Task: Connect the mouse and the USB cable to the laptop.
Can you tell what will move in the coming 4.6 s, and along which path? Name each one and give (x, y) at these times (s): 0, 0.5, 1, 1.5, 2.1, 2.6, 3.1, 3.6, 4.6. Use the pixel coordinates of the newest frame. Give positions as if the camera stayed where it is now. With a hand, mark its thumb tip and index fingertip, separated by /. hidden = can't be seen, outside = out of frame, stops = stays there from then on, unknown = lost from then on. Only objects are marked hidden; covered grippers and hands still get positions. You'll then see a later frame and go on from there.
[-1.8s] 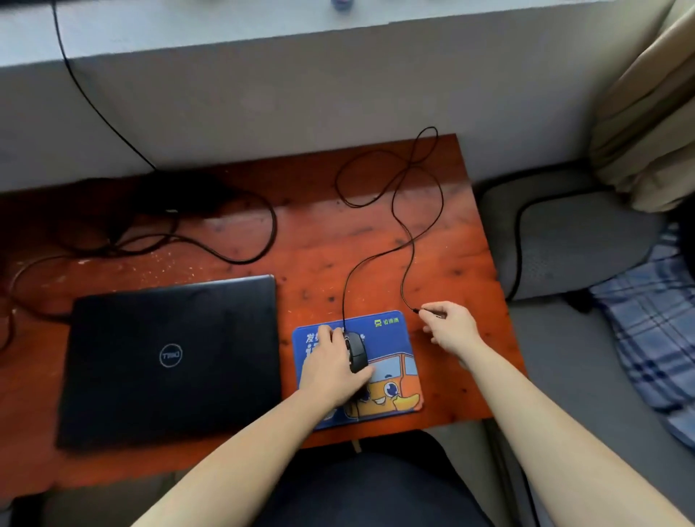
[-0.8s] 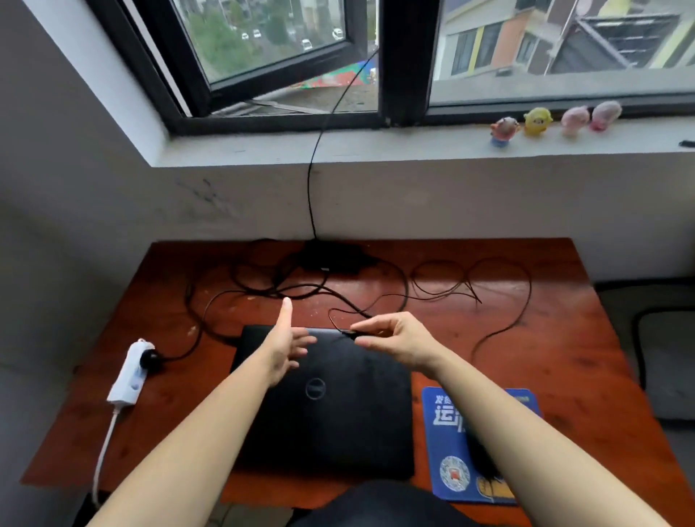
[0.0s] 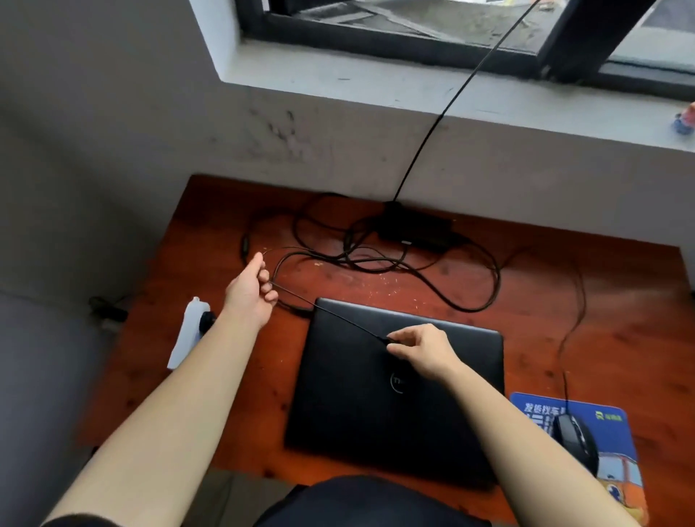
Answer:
black mouse cable with USB plug: (389, 341) (352, 341) (314, 361) (315, 363) (275, 347) (290, 349) (294, 347) (300, 346) (284, 347)
left hand: (262, 255)/(264, 264) (241, 302)/(231, 291) (266, 350)/(274, 330) (300, 371)/(308, 352) (267, 349)/(268, 339) (282, 350)/(286, 339) (285, 344)/(291, 344) (289, 343)/(294, 343) (279, 347)/(282, 334)
right hand: (390, 349)/(388, 340) (355, 338)/(350, 335) (311, 365)/(322, 356) (317, 402)/(371, 360) (331, 365)/(350, 340) (329, 357)/(347, 334) stops

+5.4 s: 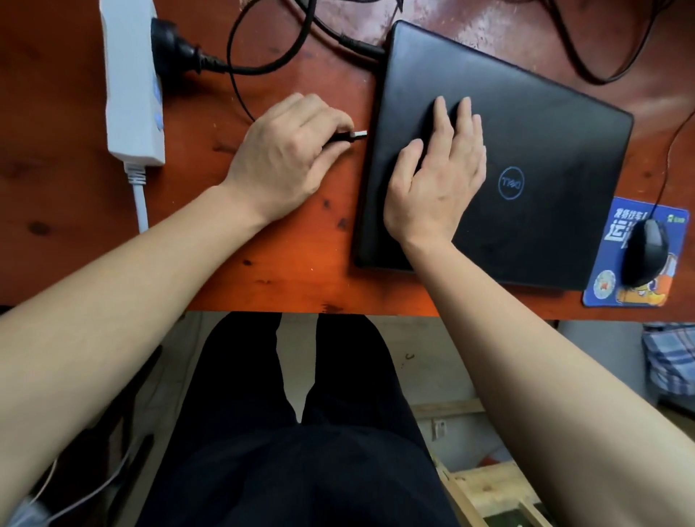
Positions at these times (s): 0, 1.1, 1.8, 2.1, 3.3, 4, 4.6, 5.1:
black mouse cable with USB plug: (350, 136) (352, 140) (358, 142) (358, 141) (350, 139) (362, 142) stops
left hand: (344, 135)/(339, 126) (342, 140)/(338, 127) (352, 137)/(347, 130) (348, 142)/(345, 135) (339, 147)/(345, 139) (350, 145)/(355, 147) (356, 148)/(347, 146) (358, 154)/(359, 145)

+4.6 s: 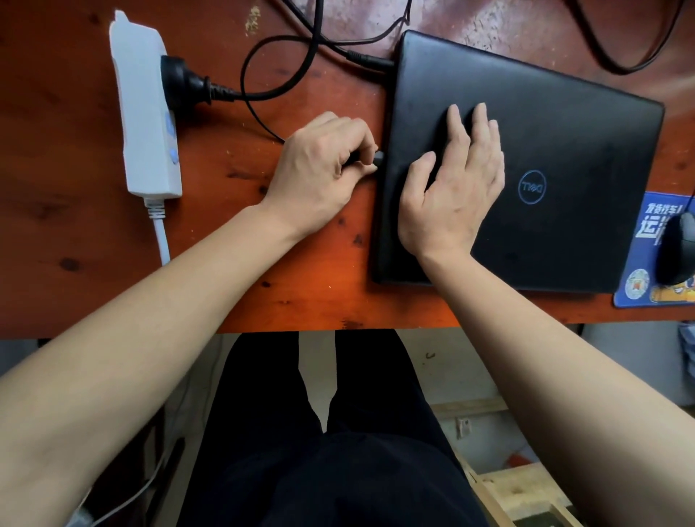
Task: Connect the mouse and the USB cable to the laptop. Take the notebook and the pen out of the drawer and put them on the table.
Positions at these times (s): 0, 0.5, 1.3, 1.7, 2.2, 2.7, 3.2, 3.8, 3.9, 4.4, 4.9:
black mouse cable with USB plug: (371, 158) (375, 157) (391, 178) (391, 178) hidden hidden hidden hidden hidden hidden hidden

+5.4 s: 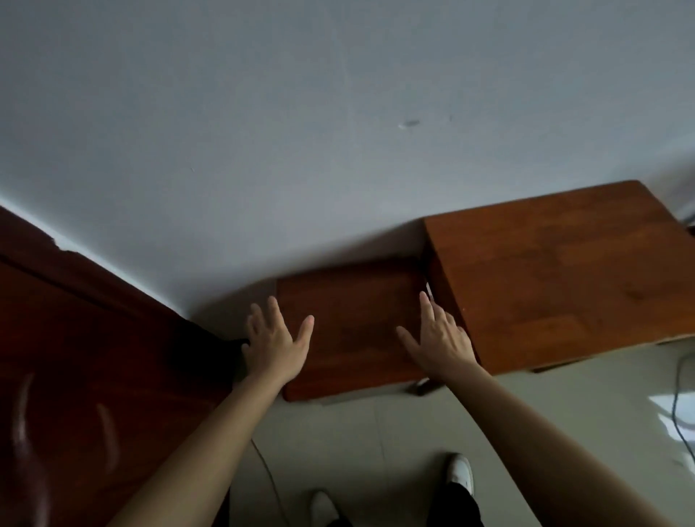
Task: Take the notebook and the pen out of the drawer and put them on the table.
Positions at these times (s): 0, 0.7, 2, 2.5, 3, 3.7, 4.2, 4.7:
wooden drawer: hidden (378, 401) (378, 426) (381, 429) (377, 425) (367, 417) stops
gray ring-bound notebook: hidden hidden (356, 404) (356, 404) (356, 404) (357, 406) (360, 407) (386, 438)
left hand: (309, 317)/(268, 296) (312, 396)/(296, 398) (334, 462)/(315, 451) (333, 444)/(333, 442) (332, 438)/(331, 442) (343, 422)/(319, 410) (347, 413)/(320, 409) (343, 428)/(345, 445)
right hand: (399, 326)/(427, 292) (415, 406)/(431, 386) (432, 445)/(446, 420) (437, 453)/(437, 437) (430, 444)/(437, 439) (389, 404)/(404, 396) (390, 389)/(408, 385) (424, 422)/(430, 434)

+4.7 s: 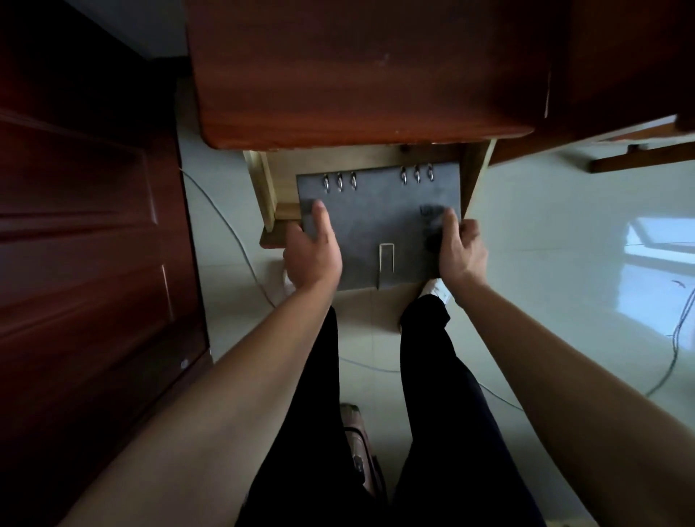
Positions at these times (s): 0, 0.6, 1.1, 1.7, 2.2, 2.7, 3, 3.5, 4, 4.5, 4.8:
wooden drawer: (369, 168) (369, 168) (369, 168) (369, 168) (369, 168) (365, 195) (369, 193) (380, 152) (369, 166) stops
gray ring-bound notebook: (381, 225) (310, 30) (314, 70) (313, 53) (304, 40) (309, 78) (309, 78) (309, 78) (315, 53) (336, 90) (336, 88)
black pen: hidden (394, 199) (379, 199) (362, 159) (369, 13) (396, 71) (396, 71) (396, 71) (396, 71) (411, 73) (415, 79)
left hand: (313, 202)/(315, 227) (248, 55)/(212, 67) (282, 103)/(213, 73) (277, 102)/(213, 76) (276, 99)/(214, 72) (303, 227)/(265, 254) (294, 210)/(297, 223) (264, 95)/(292, 106) (280, 107)/(292, 143) (342, 183)/(350, 208) (254, 119)/(268, 128)
right hand: (449, 210)/(449, 228) (446, 184)/(446, 174) (380, 217)/(393, 194) (366, 159)/(366, 143) (355, 65)/outside (441, 228)/(441, 247) (467, 206)/(440, 223) (489, 96)/(442, 125) (442, 96)/(483, 90) (422, 114)/(426, 106) (408, 112)/(408, 128)

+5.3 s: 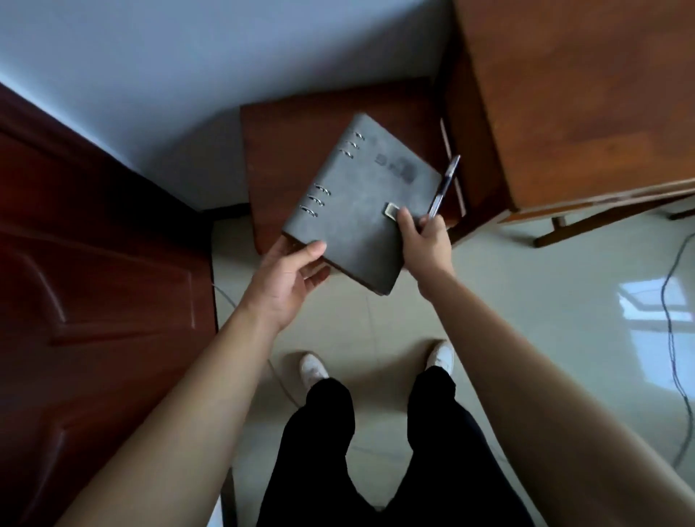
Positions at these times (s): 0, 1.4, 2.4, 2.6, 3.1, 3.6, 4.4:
gray ring-bound notebook: (363, 203) outside outside outside outside outside outside
black pen: (442, 190) outside outside outside outside outside outside
left hand: (327, 249)/(324, 226) outside outside outside outside outside outside
right hand: (402, 206)/(411, 227) outside outside outside outside outside outside

